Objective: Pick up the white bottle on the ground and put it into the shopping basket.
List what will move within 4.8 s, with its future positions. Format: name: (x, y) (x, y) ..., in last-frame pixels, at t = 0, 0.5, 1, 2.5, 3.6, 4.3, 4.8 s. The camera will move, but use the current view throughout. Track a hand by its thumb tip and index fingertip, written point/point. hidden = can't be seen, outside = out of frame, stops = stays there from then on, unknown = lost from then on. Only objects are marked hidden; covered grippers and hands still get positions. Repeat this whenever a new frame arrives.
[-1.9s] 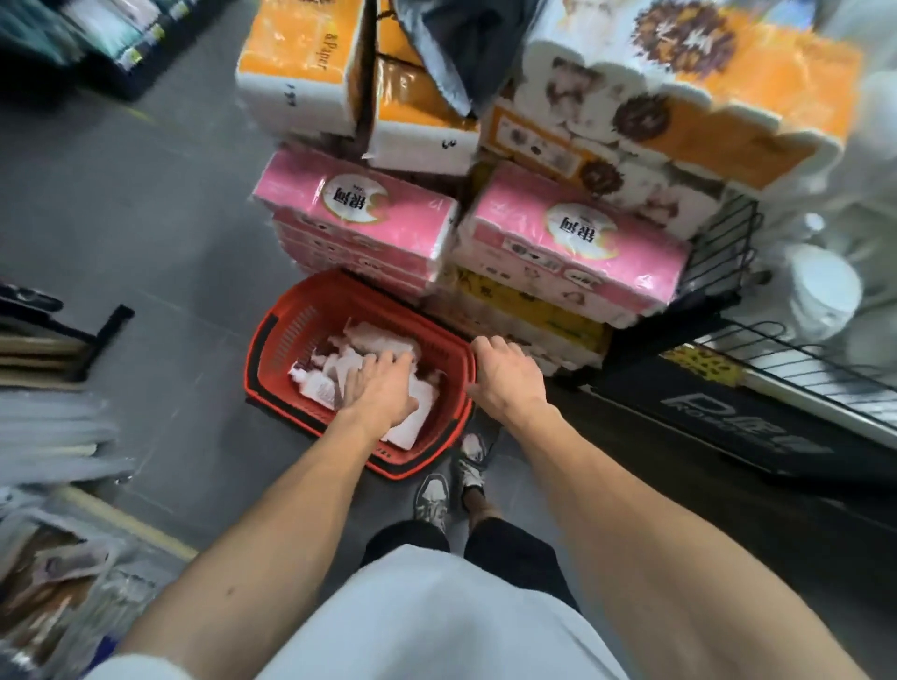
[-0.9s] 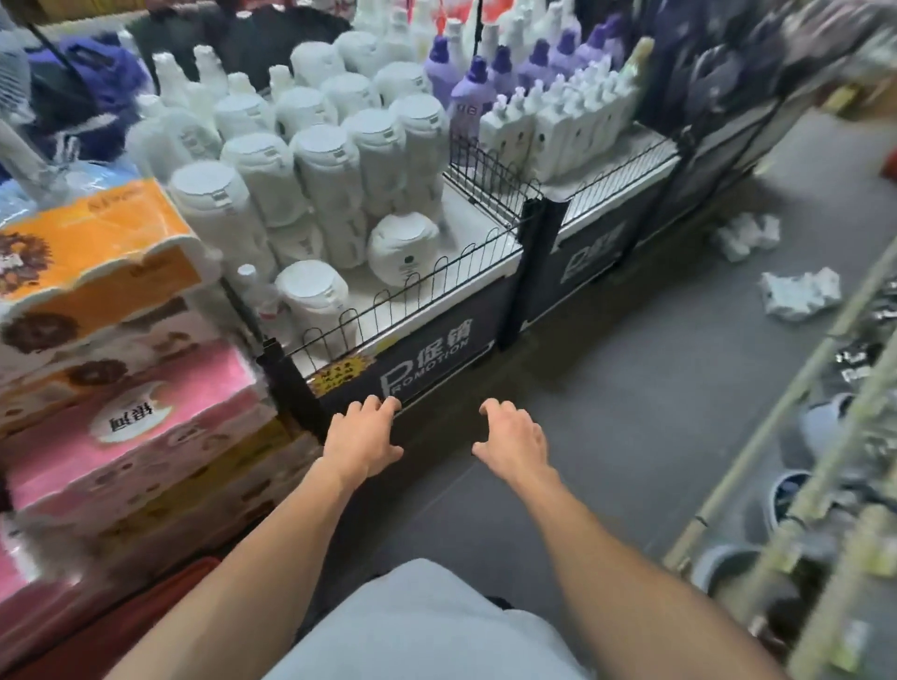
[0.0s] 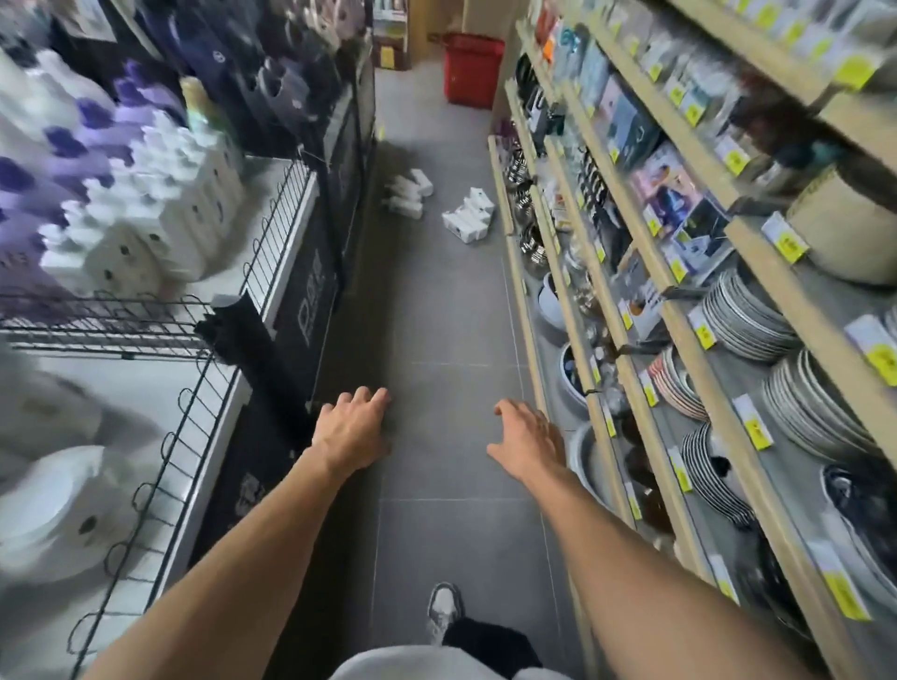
left hand: (386, 441)/(387, 396) (429, 332)/(432, 300) (427, 274)/(427, 244) (442, 151)/(441, 136) (440, 114)/(436, 105) (455, 98)/(452, 92) (459, 111)/(454, 109)
right hand: (491, 442)/(498, 412) (511, 334)/(517, 314) (498, 270)/(502, 251) (490, 152)/(495, 141) (484, 117)/(489, 109) (488, 99)/(492, 94) (483, 108)/(488, 106)

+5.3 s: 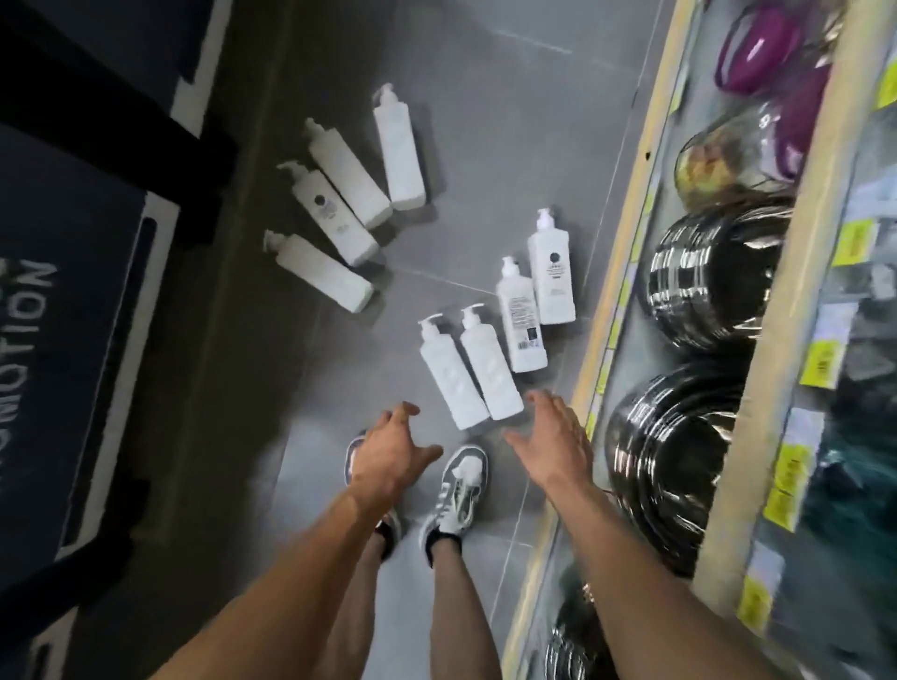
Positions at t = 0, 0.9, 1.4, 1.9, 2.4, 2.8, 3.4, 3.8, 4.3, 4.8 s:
white pump bottle: (453, 376) (446, 376) (420, 377) (349, 388) (106, 568) outside hidden hidden hidden hidden
white pump bottle: (491, 366) (486, 363) (485, 366) (469, 399) (395, 561) outside hidden hidden hidden hidden
left hand: (441, 450)/(416, 412) (464, 364)/(426, 367) (440, 374)/(404, 356) (379, 385)/(330, 351) (171, 621)/(31, 500) outside unknown
right hand: (504, 426)/(525, 394) (468, 370)/(500, 344) (472, 384)/(500, 351) (443, 419)/(496, 369) (312, 675)/(478, 514) outside unknown

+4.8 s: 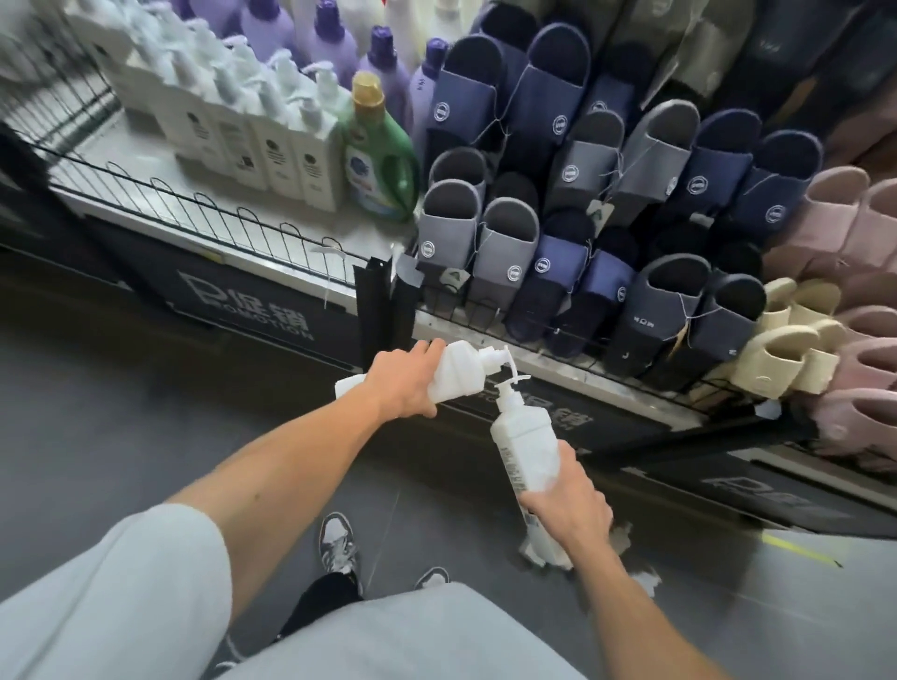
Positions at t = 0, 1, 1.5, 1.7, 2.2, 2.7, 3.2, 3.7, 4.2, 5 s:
white pump bottle: (426, 377) (28, 381) outside outside outside outside outside outside outside outside
white pump bottle: (533, 475) (234, 326) (112, 284) (62, 283) outside outside outside outside outside outside
left hand: (434, 411)/(436, 349) (61, 390)/outside outside outside outside outside outside outside outside outside
right hand: (524, 500)/(552, 452) (247, 347)/(241, 301) (130, 307)/(107, 258) (77, 308)/(55, 257) outside outside outside outside outside outside

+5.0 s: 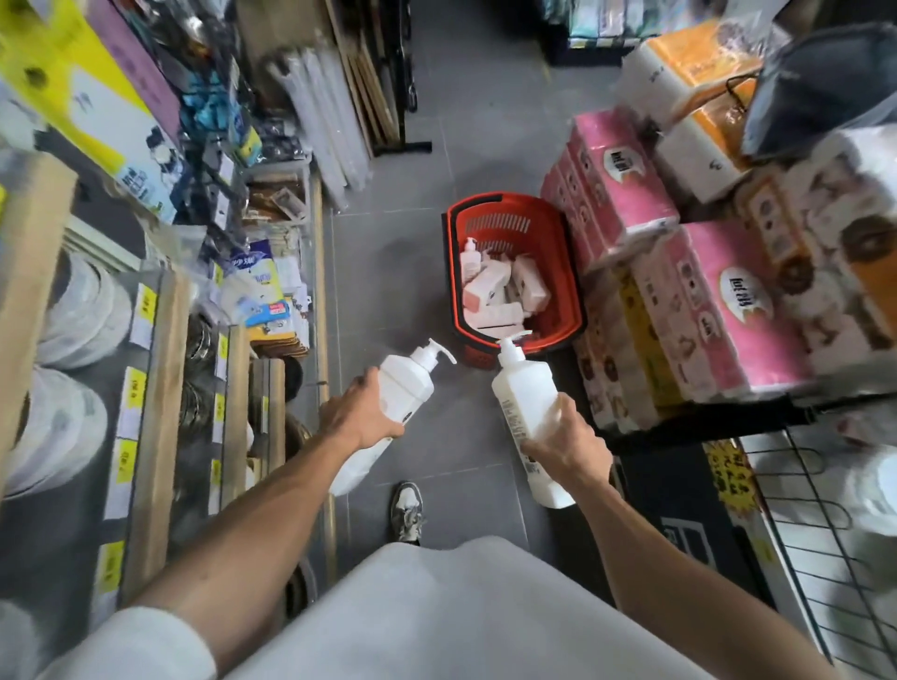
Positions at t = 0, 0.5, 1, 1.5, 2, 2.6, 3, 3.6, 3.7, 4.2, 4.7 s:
white pump bottle: (384, 419) (406, 350) (463, 287) (476, 238) (477, 208) (501, 250) (509, 270) (499, 281) (500, 282) (503, 287) (517, 273)
white pump bottle: (535, 423) (536, 371) (583, 320) (582, 297) (544, 281) (536, 287) (525, 307) (516, 317) (515, 318) (513, 321) (525, 306)
left hand: (402, 430)/(373, 383) (423, 362)/(402, 318) (481, 297)/(461, 261) (491, 249)/(481, 220) (487, 220)/(485, 195) (512, 260)/(507, 238) (517, 279)/(513, 258) (509, 288)/(502, 267) (510, 290)/(504, 268) (506, 296)/(507, 272) (506, 273)/(512, 259)
right hand: (524, 446)/(556, 408) (522, 389)/(558, 357) (567, 330)/(605, 306) (564, 299)/(606, 286) (526, 276)/(563, 280) (524, 277)/(548, 290) (520, 293)/(538, 313) (508, 304)/(527, 319) (507, 304)/(526, 320) (518, 318)/(534, 327) (534, 298)/(548, 303)

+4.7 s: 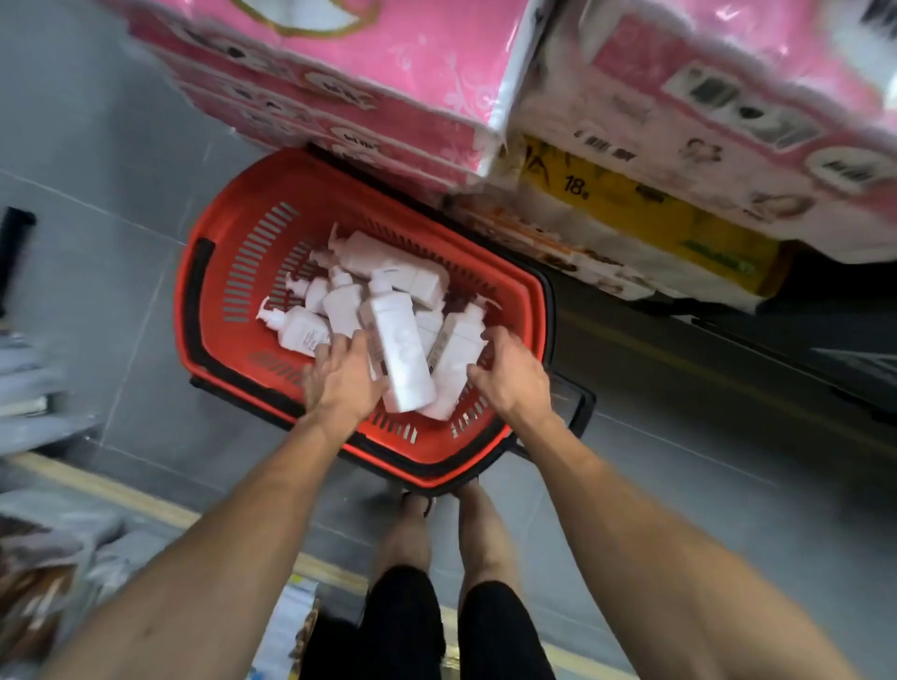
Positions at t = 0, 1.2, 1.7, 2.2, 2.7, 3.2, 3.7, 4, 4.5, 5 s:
left hand: (389, 380)/(363, 340) outside outside outside outside outside outside outside outside outside
right hand: (470, 369)/(486, 336) outside outside outside outside outside outside outside outside outside

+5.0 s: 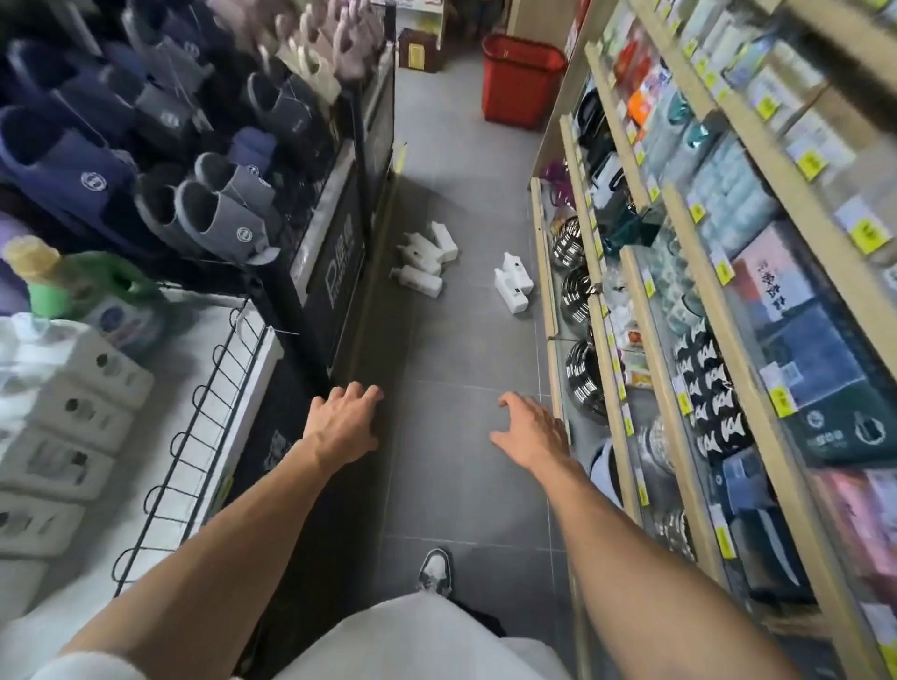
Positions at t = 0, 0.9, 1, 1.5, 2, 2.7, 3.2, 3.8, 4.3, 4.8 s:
left hand: (375, 440)/(379, 390) (398, 245)/(399, 214) (400, 238)/(402, 207) (430, 195)/(429, 170) (428, 163)/(425, 142) (443, 101)/(442, 87) (434, 140)/(429, 128) (410, 225)/(406, 218) (421, 262)/(405, 277) (421, 261)/(412, 280)
right hand: (496, 431)/(501, 403) (483, 255)/(490, 238) (482, 244)/(489, 228) (500, 194)/(504, 181) (490, 158)/(491, 149) (474, 118)/(475, 111) (464, 141)/(463, 136) (438, 216)/(437, 212) (421, 253)/(421, 245) (416, 259)/(418, 251)

